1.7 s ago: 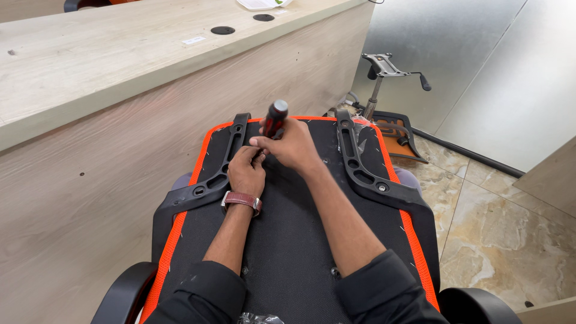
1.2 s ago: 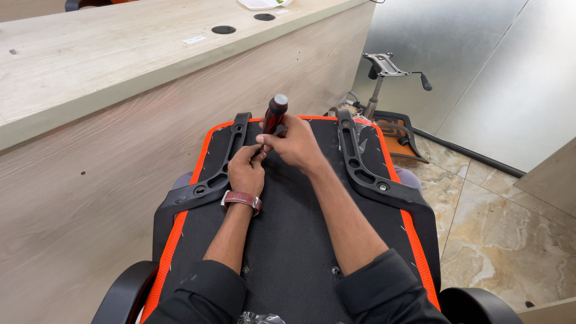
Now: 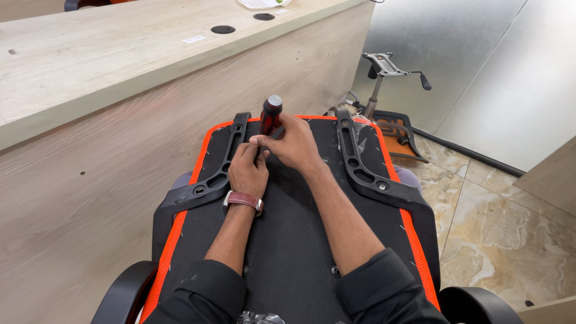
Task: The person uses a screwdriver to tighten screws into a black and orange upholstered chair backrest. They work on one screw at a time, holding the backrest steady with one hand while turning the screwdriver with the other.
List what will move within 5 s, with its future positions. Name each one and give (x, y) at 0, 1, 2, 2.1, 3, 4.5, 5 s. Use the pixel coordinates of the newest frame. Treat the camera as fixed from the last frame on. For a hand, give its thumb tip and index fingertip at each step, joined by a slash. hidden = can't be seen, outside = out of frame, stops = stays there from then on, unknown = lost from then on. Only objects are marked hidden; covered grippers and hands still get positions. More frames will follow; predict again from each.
red and black screwdriver: (267, 123) (257, 123) (265, 124) (263, 125) (260, 124) (258, 127) (254, 133)
left hand: (263, 151)/(259, 148) (261, 155)/(257, 153) (261, 155)/(258, 151) (261, 154)/(258, 153) (258, 158)/(258, 156) stops
right hand: (253, 139)/(268, 128) (249, 140)/(260, 126) (251, 141)/(259, 129) (248, 143)/(267, 132) (248, 143)/(257, 130) (252, 141)/(252, 127) (249, 146)/(249, 126)

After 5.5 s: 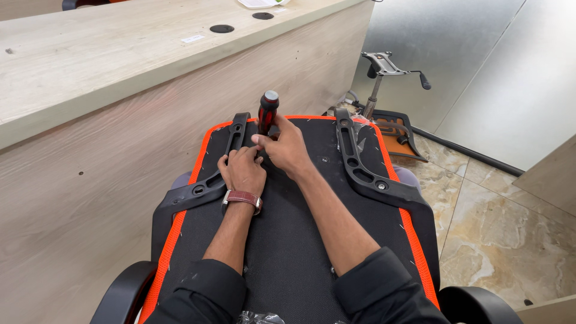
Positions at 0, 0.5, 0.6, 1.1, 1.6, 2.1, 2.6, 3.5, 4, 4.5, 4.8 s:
red and black screwdriver: (265, 121) (258, 121) (256, 119) (264, 119) (254, 120) (265, 121) (375, 104) (371, 113) (369, 128) (360, 113) (355, 112)
left hand: (257, 159)/(259, 152) (259, 155)/(259, 156) (259, 154)/(259, 157) (258, 156)/(259, 153) (257, 157)/(259, 156) (261, 158)/(259, 152) (331, 163)/(332, 152) (325, 162)/(331, 155) (332, 172)/(334, 168) (333, 157)/(331, 155) (329, 157)/(330, 154)
right hand: (254, 137)/(260, 120) (249, 139)/(258, 120) (255, 136)/(256, 115) (253, 135)/(266, 121) (248, 135)/(256, 122) (257, 138)/(265, 118) (358, 115)/(367, 105) (353, 120)/(363, 115) (353, 136)/(362, 129) (343, 123)/(351, 116) (332, 125)/(350, 117)

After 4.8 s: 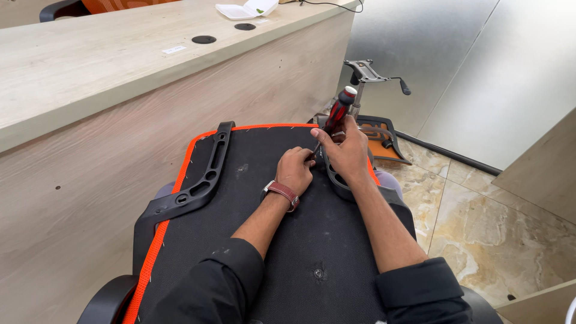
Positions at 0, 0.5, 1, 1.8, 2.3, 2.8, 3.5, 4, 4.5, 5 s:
red and black screwdriver: (335, 117) (332, 121) (321, 118) (335, 117) (334, 124) (335, 122) (332, 117) (339, 119) (340, 121) (335, 120)
right hand: (313, 130)/(330, 122) (317, 132)/(327, 123) (308, 135)/(314, 122) (322, 130)/(325, 117) (321, 139)/(324, 120) (322, 136)/(327, 118) (320, 136)/(323, 121) (320, 134)/(328, 120) (319, 136)/(326, 121) (318, 137)/(322, 122)

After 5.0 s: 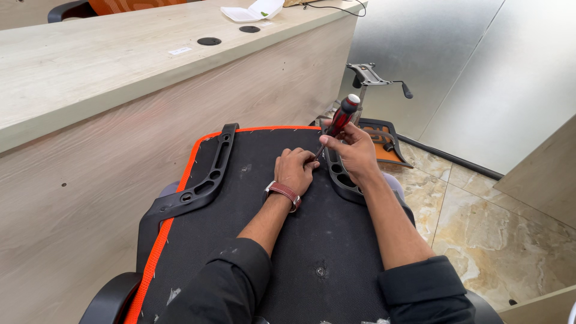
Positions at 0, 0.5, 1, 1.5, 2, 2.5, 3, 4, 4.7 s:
right hand: (321, 138)/(325, 124) (325, 136)/(330, 117) (326, 137)/(329, 118) (324, 138)/(324, 124) (329, 134)/(332, 123) (328, 132)/(333, 123) (328, 134)/(336, 119) (323, 139)/(332, 120) (331, 135)/(334, 116)

